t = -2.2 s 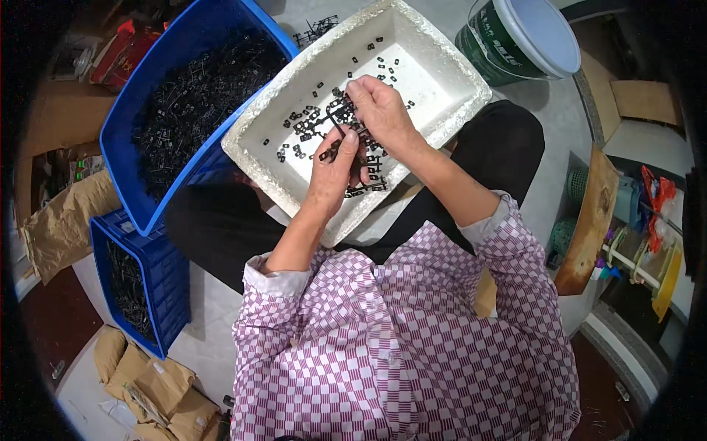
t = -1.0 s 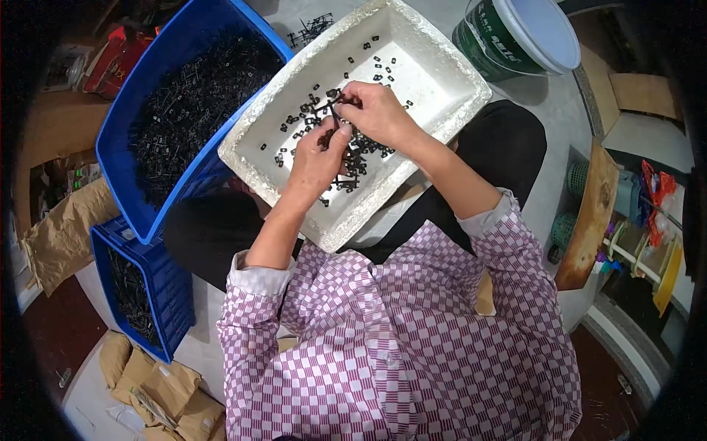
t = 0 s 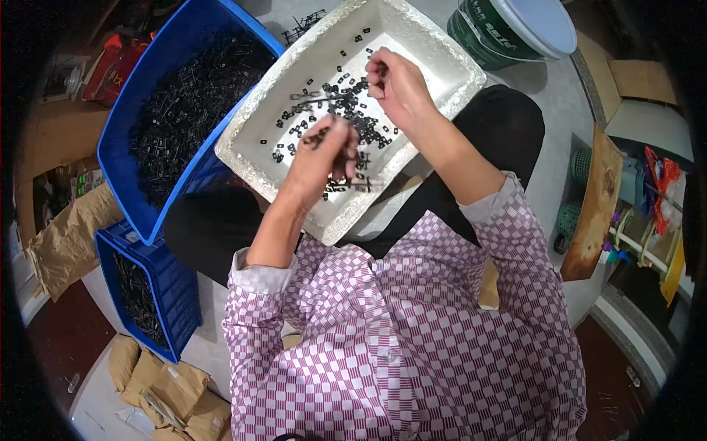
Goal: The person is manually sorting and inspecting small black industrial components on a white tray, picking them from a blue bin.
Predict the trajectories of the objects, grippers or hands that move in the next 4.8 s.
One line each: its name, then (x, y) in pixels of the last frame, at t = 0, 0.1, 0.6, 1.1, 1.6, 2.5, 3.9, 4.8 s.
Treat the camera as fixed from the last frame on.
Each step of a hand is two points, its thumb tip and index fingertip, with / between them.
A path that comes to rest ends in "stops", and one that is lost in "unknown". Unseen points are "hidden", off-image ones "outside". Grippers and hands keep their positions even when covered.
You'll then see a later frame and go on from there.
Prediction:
black plastic sprues with small clips: (337, 141) (315, 125) (315, 120) (307, 113) (292, 113) (281, 118) (330, 71) (280, 118)
left hand: (347, 121)/(354, 141) (317, 105)/(331, 123) (316, 101)/(328, 119) (313, 98)/(322, 112) (274, 92)/(292, 102) (246, 96)/(267, 101) (356, 121)/(370, 122) (265, 103)/(277, 98)
right hand: (376, 58)/(372, 63) (357, 67)/(353, 75) (331, 101)/(334, 102) (325, 113)/(330, 123) (323, 109)/(323, 116) (328, 105)/(323, 116) (367, 61)/(364, 58) (323, 113)/(325, 103)

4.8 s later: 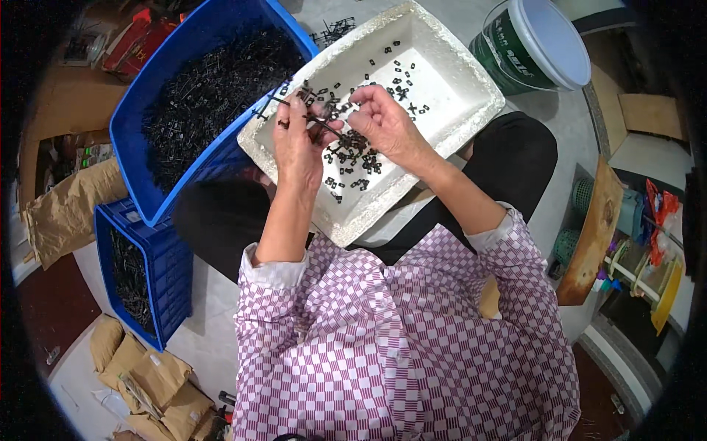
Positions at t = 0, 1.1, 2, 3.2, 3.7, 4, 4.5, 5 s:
black plastic sprues with small clips: (307, 116) (357, 130) (353, 137) (362, 126) (372, 143) (363, 143) (368, 141) (389, 156)
left hand: (295, 98)/(306, 96) (348, 109)/(365, 113) (353, 119)/(354, 131) (362, 112)/(364, 128) (373, 125)/(371, 140) (364, 124)/(365, 139) (366, 120)/(369, 137) (377, 126)/(383, 143)
right hand: (351, 116)/(352, 107) (395, 68)/(363, 93) (407, 58)/(400, 70) (360, 102)/(361, 108) (382, 87)/(383, 83) (370, 90)/(370, 99) (364, 93)/(369, 105) (406, 52)/(403, 65)

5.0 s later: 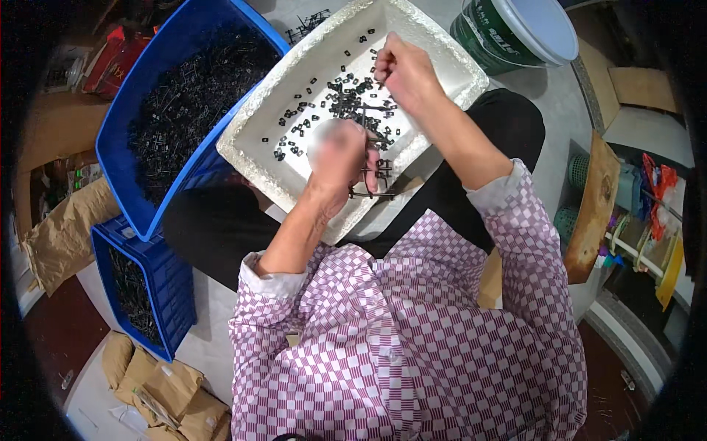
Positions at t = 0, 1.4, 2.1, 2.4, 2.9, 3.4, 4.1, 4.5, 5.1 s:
black plastic sprues with small clips: (369, 149) (305, 104) (314, 104) (303, 102) (288, 113) (314, 33) hidden hidden hidden
left hand: (353, 120)/(362, 136) (298, 89)/(305, 97) (309, 89)/(314, 99) (298, 89)/(306, 98) (253, 94)/(268, 99) (322, 33)/(317, 40) (192, 70)/(193, 68) (177, 161)/(174, 159) (183, 165)/(178, 162)
right hand: (380, 40)/(378, 53) (336, 89)/(336, 90) (335, 112)/(335, 111) (344, 87)/(340, 87) (322, 121)/(321, 126) (345, 128)/(345, 130) (351, 147)/(353, 144) (355, 145)/(348, 136) (358, 152)/(353, 143)

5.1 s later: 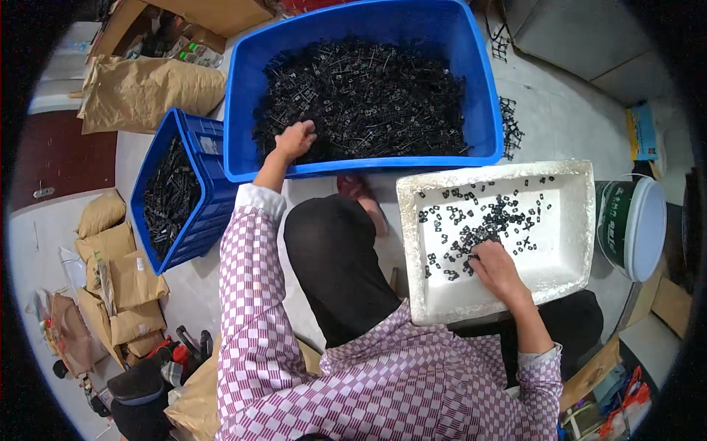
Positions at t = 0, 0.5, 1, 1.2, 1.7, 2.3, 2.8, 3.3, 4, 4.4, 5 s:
black plastic sprues with small clips: (309, 138) (261, 109) (395, 128) (509, 231) (500, 275) (486, 268) (488, 273) (493, 274) (496, 270) (478, 272) (483, 248)
left hand: (309, 135)/(305, 128) (248, 100)/(247, 107) (331, 118)/(346, 135) (454, 222)/(466, 230) (508, 257)/(509, 243) (498, 232)/(499, 242) (501, 236)/(500, 249) (505, 238)/(504, 253) (512, 239)/(512, 254) (490, 234)/(492, 249) (483, 219)/(487, 230)
right hand: (477, 262)/(479, 254) (472, 263)/(477, 257) (486, 246)/(482, 221) (528, 244)/(511, 224) (525, 259)/(514, 263) (501, 253)/(500, 245) (503, 244)/(511, 230) (528, 231)/(520, 231) (540, 223)/(532, 223) (572, 221)/(566, 222) (496, 249)/(492, 248)

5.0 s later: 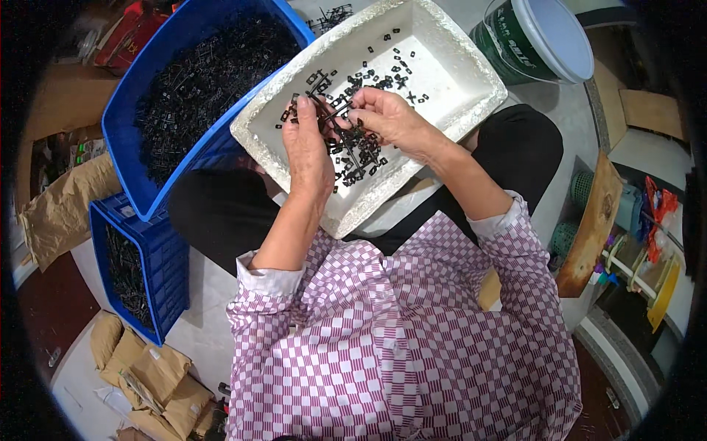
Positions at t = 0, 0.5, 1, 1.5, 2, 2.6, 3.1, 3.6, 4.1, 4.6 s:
black plastic sprues with small clips: (335, 121) (343, 139) (350, 135) (352, 134) (357, 150) (363, 154) (311, 112) (317, 113) (328, 106) (330, 107)
left hand: (304, 96)/(324, 104) (316, 97)/(334, 111) (323, 98)/(340, 113) (333, 96)/(353, 108) (343, 107)/(354, 121) (352, 108)/(361, 122) (288, 92)/(307, 100) (291, 93)/(308, 97) (330, 102)/(342, 107) (321, 100)/(339, 107)
right hand: (351, 115)/(350, 117) (366, 98)/(365, 105) (365, 89)/(360, 93) (350, 106)/(346, 106) (382, 69)/(380, 77) (402, 52)/(395, 54) (362, 98)/(356, 104) (353, 110)/(357, 114) (361, 94)/(360, 97) (380, 65)/(375, 74)

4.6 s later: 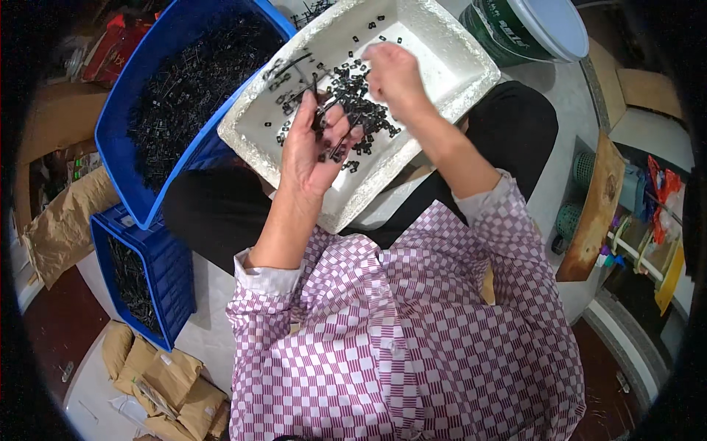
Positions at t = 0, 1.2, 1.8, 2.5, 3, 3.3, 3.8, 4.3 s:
black plastic sprues with small clips: (314, 101) (304, 96) (291, 96) (287, 96) (300, 95) (333, 106) (329, 69) (289, 95)
left hand: (304, 94)/(323, 100) (300, 88)/(312, 96) (287, 87)/(301, 93) (281, 88)/(293, 93) (291, 92)/(306, 100) (311, 95)/(339, 108) (330, 94)/(335, 84) (270, 86)/(279, 79)
right hand: (363, 54)/(360, 63) (332, 99)/(330, 102) (325, 104)/(327, 112) (344, 89)/(339, 104) (343, 105)/(348, 97) (363, 65)/(355, 54) (363, 69)/(353, 67) (329, 115)/(324, 102)

